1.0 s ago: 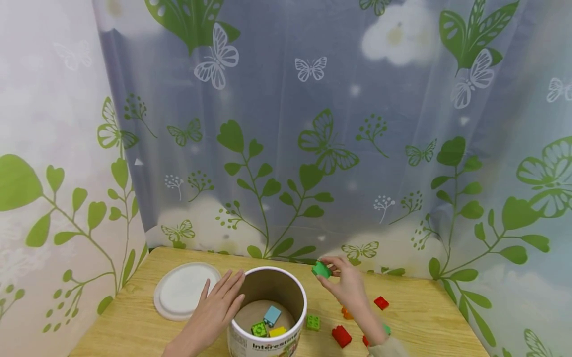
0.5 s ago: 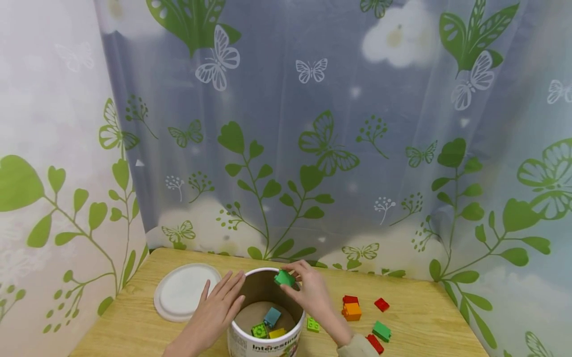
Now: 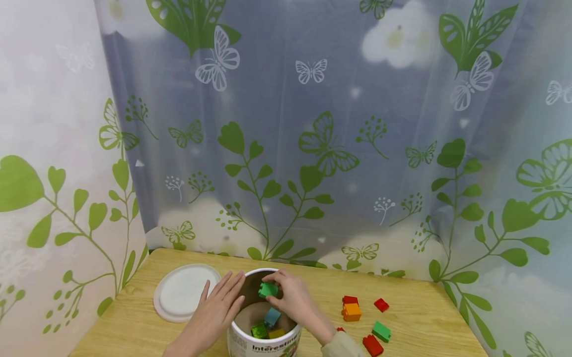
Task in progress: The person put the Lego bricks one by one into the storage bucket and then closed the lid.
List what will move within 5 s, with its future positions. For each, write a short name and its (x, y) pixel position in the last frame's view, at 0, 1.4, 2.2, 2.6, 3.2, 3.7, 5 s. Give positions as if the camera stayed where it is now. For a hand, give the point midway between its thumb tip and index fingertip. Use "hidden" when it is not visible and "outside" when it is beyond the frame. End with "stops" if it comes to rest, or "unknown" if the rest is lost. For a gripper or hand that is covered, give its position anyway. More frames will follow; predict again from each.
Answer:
green Lego brick: (268, 291) (256, 329) stops
small red Lego brick: (382, 304) (382, 304) (382, 304) (382, 304) (381, 304) (381, 299) (352, 283)
right hand: (266, 284) (312, 264) (361, 271) (370, 284) (373, 297) (371, 291) (343, 275)

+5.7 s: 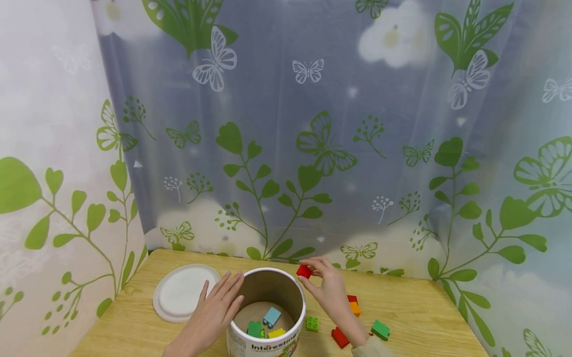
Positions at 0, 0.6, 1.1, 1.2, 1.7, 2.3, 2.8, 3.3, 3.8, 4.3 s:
small red Lego brick: (305, 271) (271, 283) (243, 318) stops
green Lego brick: (381, 330) (381, 330) (381, 330) (381, 330) (381, 330) (381, 330) (381, 330) (381, 330) (382, 329) (377, 313)
right hand: (299, 266) (267, 278) (266, 273) (269, 272) (291, 267) (331, 269) (358, 285) (372, 313) (371, 320) (369, 304)

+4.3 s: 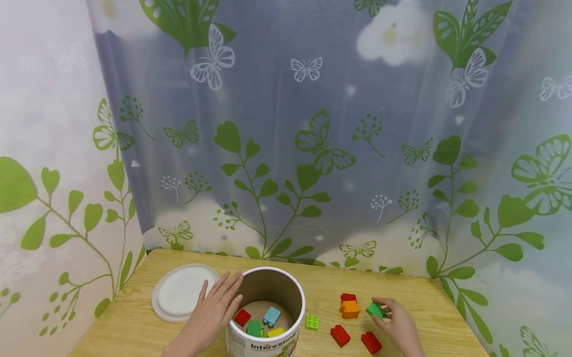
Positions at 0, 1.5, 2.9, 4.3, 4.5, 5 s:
green Lego brick: (376, 311) (312, 271) (256, 314) stops
right hand: (368, 302) (308, 266) (268, 273) (332, 282) (342, 291) (360, 318)

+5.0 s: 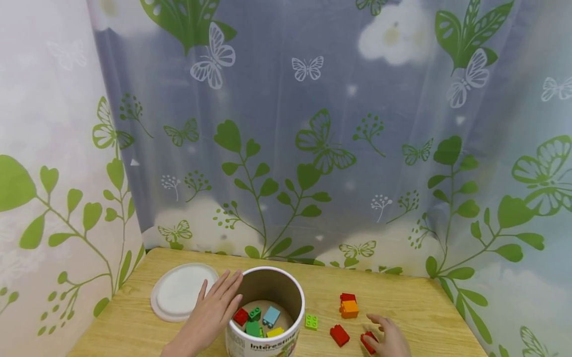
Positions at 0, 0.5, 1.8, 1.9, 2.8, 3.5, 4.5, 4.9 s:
red Lego brick: (369, 342) (370, 341) (345, 291) (339, 288) (285, 286) (274, 315) stops
right hand: (360, 318) (361, 331) (336, 283) (331, 280) (280, 280) (275, 294) (315, 268) (332, 273)

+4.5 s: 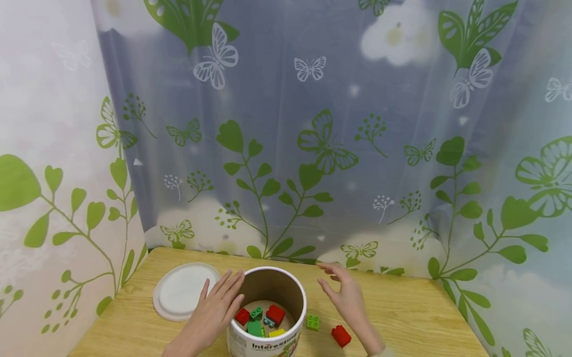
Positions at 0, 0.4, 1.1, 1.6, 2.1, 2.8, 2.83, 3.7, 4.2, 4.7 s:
orange Lego brick: (350, 310) (350, 310) (350, 309) (348, 312) (347, 298) (332, 277) (331, 276) (294, 266) (275, 282) (263, 303)
right hand: (316, 268) (334, 274) (343, 301) (343, 304) (342, 292) (329, 271) (328, 271) (292, 262) (274, 275) (270, 275)

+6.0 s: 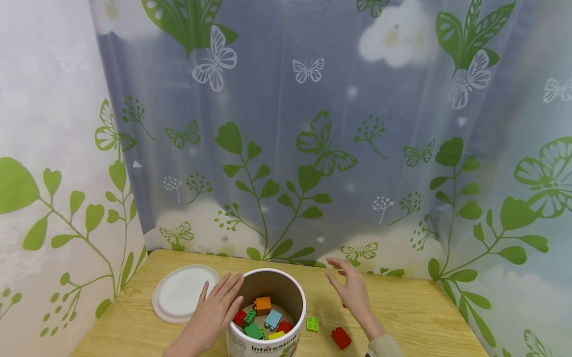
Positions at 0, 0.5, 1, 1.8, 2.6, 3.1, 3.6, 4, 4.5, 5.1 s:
red Lego brick: (344, 304) (344, 304) (350, 300) (348, 291) (339, 275) (320, 271) (287, 280) (276, 292) (266, 320) (266, 320)
right hand: (324, 262) (337, 274) (341, 294) (339, 285) (330, 268) (312, 264) (281, 274) (271, 286) (279, 280) (312, 271)

